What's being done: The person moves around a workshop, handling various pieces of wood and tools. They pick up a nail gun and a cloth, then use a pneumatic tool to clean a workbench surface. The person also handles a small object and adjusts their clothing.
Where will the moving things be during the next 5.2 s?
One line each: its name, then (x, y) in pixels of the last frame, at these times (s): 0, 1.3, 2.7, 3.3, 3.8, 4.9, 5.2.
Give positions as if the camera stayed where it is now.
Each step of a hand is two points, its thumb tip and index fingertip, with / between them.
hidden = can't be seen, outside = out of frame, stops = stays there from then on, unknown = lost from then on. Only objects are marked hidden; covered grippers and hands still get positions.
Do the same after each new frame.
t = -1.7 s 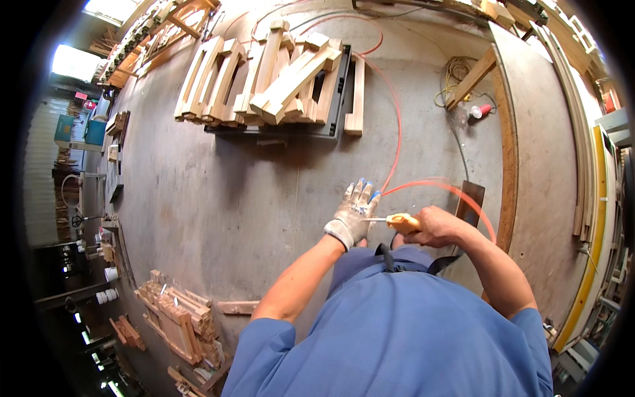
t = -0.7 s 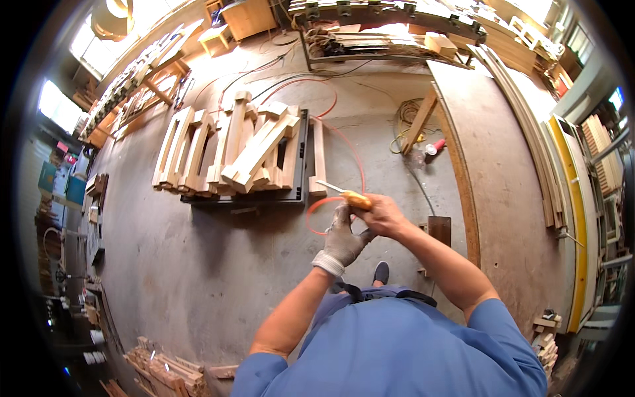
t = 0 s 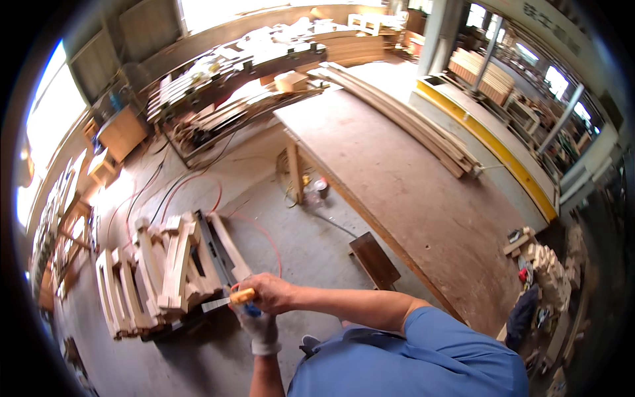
yellow air blow gun: (242, 296) (311, 312) (306, 308) (309, 313) (304, 308) (310, 305) (310, 305)
orange air hose: (273, 243) (274, 261) (259, 260) (259, 263) stops
gray and blue work glove: (258, 323) (284, 335) (274, 331) (280, 337) (282, 337) (293, 339) (293, 339)
left hand: (264, 301)/(240, 292) (314, 329)/(311, 316) (302, 318)/(294, 318) (308, 324)/(301, 322) (304, 317)/(296, 319) (308, 317)/(301, 317) (309, 318)/(302, 318)
right hand: (247, 304)/(236, 298) (311, 283)/(314, 288) (325, 242)/(321, 254) (330, 241)/(339, 254) (338, 235)/(341, 248) (341, 253)/(341, 265) (341, 255)/(340, 267)

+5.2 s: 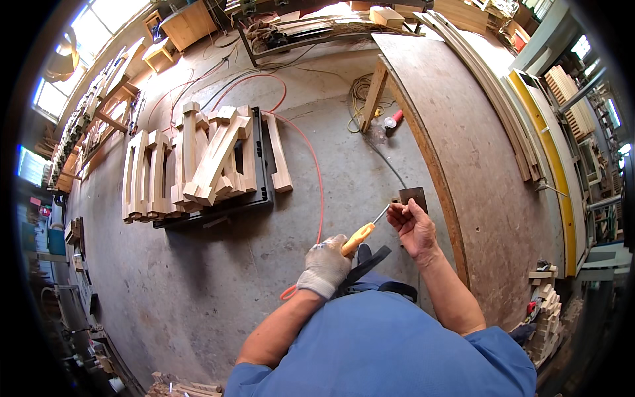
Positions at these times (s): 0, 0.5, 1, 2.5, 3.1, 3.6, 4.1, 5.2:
yellow air blow gun: (358, 237) (364, 240) (367, 214) (353, 241) (334, 243) (330, 226) (422, 252) hidden
orange air hose: (319, 174) (321, 174) (299, 190) (300, 187) (309, 167) (317, 159) (324, 167) (331, 173)
gray and blue work glove: (325, 266) (329, 268) (339, 247) (300, 269) (315, 275) (309, 267) (311, 277) (308, 281)
left hand: (353, 250)/(344, 247) (359, 251)/(349, 249) (355, 231)/(351, 217) (314, 254)/(309, 250) (335, 248)/(332, 236) (330, 239)/(324, 228) (331, 265)/(325, 254) (327, 267)/(322, 258)
right hand: (413, 200)/(408, 211) (412, 197)/(404, 206) (366, 220)/(358, 212) (364, 258)/(366, 247) (340, 265)/(345, 262) (336, 248)/(345, 227) (423, 265)/(420, 252) (398, 262)/(402, 257)

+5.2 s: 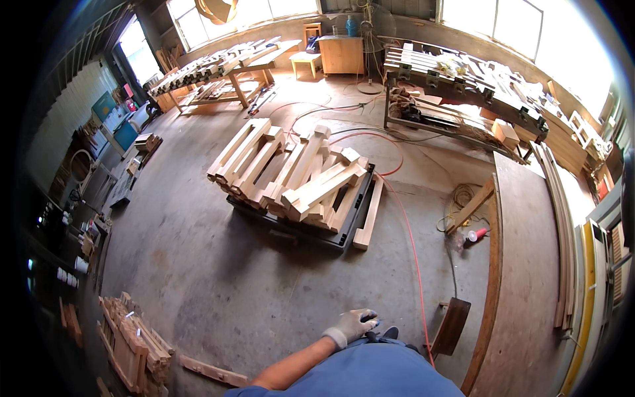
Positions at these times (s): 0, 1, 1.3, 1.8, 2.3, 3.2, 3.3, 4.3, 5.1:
yellow air blow gun: hidden hidden hidden (411, 396) outside outside outside (521, 224) (532, 227)
orange air hose: (414, 253) (406, 254) (416, 276) (428, 280) (420, 313) (432, 309) (430, 305) (457, 265) (411, 231)
gray and blue work glove: (352, 326) (352, 322) (352, 322) (346, 318) (363, 311) (359, 311) (355, 310) (405, 308) (323, 282)
left hand: (377, 322)/(375, 314) (375, 321)/(372, 314) (376, 321)/(374, 314) (371, 320)/(371, 314) (379, 319)/(381, 314) (376, 318)/(378, 314) (372, 317)/(374, 313) (424, 308)/(418, 309) (333, 267)/(333, 271)
right hand: (423, 352)/(428, 349) (418, 352)/(424, 351) (417, 359)/(423, 359) outside outside outside outside (515, 225)/(506, 240) (539, 227)/(527, 230)

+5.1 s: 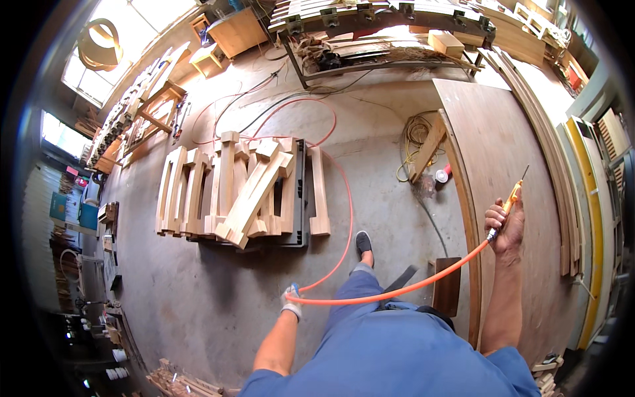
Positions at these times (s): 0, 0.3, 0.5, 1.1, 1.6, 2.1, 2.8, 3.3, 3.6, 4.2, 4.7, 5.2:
yellow air blow gun: (512, 198) (469, 115) (445, 80) (426, 25) outside outside outside (370, 5) stops
orange air hose: (349, 233) (304, 154) (261, 98) (256, 121) (307, 87) (332, 27) (344, 21) (328, 37) (260, 51) stops
gray and blue work glove: (292, 300) (287, 180) (275, 74) (261, 87) (267, 92) (315, 53) (330, 127) (338, 91) (342, 46) (332, 47) (337, 55) (338, 49)
left hand: (295, 281)/(298, 284) (286, 161)/(292, 162) (272, 56)/(281, 56) (260, 69)/(263, 72) (264, 80)/(269, 84) (320, 43)/(324, 46) (339, 119)/(338, 124) (347, 84)/(342, 88) (351, 42)/(347, 38) (339, 42)/(333, 39) (343, 45)/(335, 43) (350, 37)/(340, 37)
right hand: (522, 191)/(504, 202) (498, 139)/(476, 147) (483, 114)/(461, 120) (456, 64)/(433, 64) (432, 19)/(428, 21) outside (388, 19)/(391, 20) (380, 34)/(383, 34) (386, 42)/(392, 43) (333, 32)/(337, 40) (334, 43)/(336, 48) (326, 40)/(329, 46)

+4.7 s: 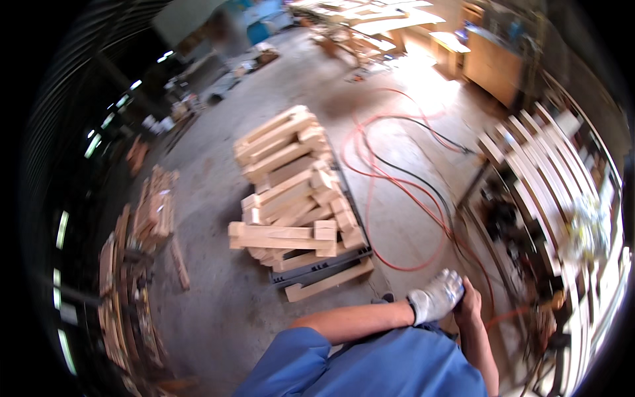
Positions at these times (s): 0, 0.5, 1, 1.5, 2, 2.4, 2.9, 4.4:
gray and blue work glove: (437, 297) (448, 307) (449, 306) (438, 303) (432, 298) (424, 302) (434, 311) (473, 312)
left hand: (451, 302)/(458, 286) (469, 309)/(471, 289) (465, 312)/(471, 292) (462, 308)/(464, 287) (460, 285)/(454, 271) (450, 281)/(445, 277) (460, 292)/(460, 282) (439, 304)/(444, 293)
right hand: (466, 278)/(455, 285) (470, 261)/(458, 273) (474, 259)/(470, 273) (464, 258)/(456, 270) (469, 252)/(452, 270) (460, 261)/(445, 272) (457, 256)/(445, 265) (477, 285)/(473, 291)

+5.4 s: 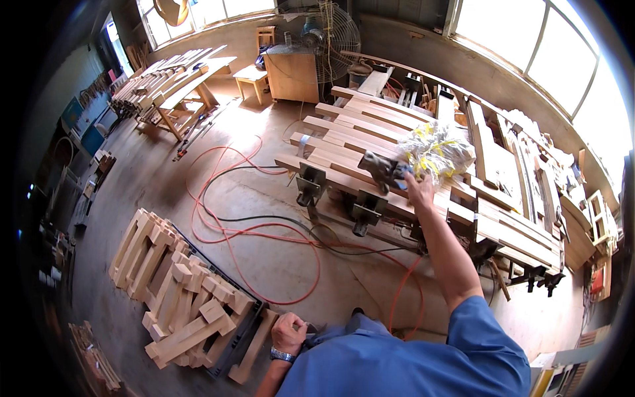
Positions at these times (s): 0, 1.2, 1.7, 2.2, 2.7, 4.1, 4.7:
gray and blue work glove: (385, 171) (371, 182) stops
left hand: (305, 323)/(301, 324) (313, 298)/(293, 270) (307, 295)/(299, 278) (308, 298)/(304, 298) (309, 299)/(302, 303) (323, 319)/(315, 316) (310, 305)/(302, 308)
right hand: (405, 175)/(415, 178) (324, 295)/(321, 300) (321, 300)/(320, 302) (321, 303)/(325, 298) (320, 303)/(322, 298) (332, 324)/(335, 322) (323, 306)/(321, 301)

